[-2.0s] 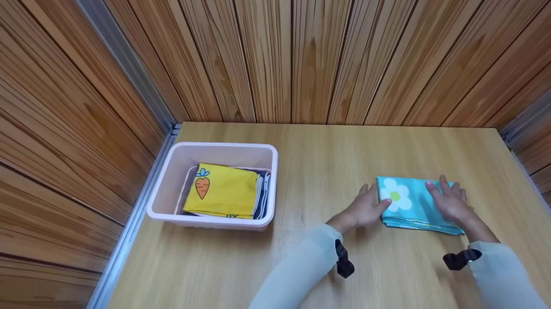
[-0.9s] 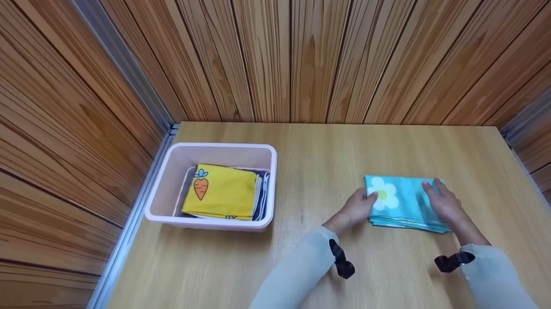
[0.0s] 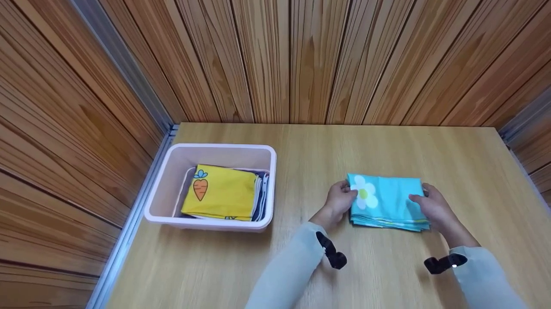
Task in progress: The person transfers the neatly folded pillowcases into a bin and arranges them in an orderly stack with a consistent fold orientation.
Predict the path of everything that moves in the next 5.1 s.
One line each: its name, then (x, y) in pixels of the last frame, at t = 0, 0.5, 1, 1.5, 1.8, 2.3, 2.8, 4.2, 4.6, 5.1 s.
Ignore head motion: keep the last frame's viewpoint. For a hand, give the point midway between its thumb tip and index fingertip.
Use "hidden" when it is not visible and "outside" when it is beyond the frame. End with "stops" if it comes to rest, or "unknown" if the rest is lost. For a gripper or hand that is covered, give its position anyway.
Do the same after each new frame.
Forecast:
folded turquoise pillowcase with white flower: (387, 202) (385, 205) (384, 204) (385, 198) (384, 200) (381, 201) (381, 203) (386, 194) (387, 187) (387, 184)
left hand: (357, 186) (356, 190) (351, 190) (353, 180) (359, 184) (363, 191) (360, 192) (363, 180) (363, 173) (361, 169)
right hand: (423, 189) (425, 196) (423, 196) (420, 188) (414, 187) (403, 200) (404, 201) (411, 187) (413, 181) (415, 177)

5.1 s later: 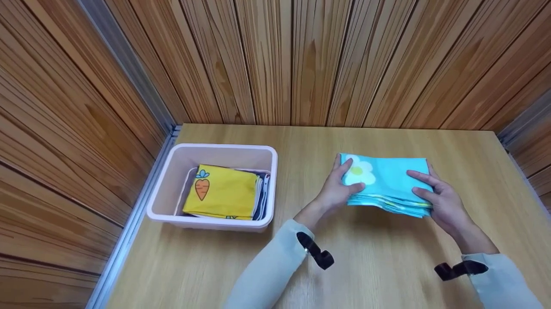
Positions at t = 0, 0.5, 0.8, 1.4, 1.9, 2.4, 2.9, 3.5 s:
folded turquoise pillowcase with white flower: (387, 185) (381, 181) (377, 180) (366, 181) (357, 180) (343, 177) (325, 170) hidden
left hand: (361, 170) (355, 167) (350, 166) (338, 168) (329, 167) (314, 162) (296, 158) unknown
right hand: (414, 179) (411, 175) (407, 174) (396, 175) (388, 176) (376, 172) (362, 165) unknown

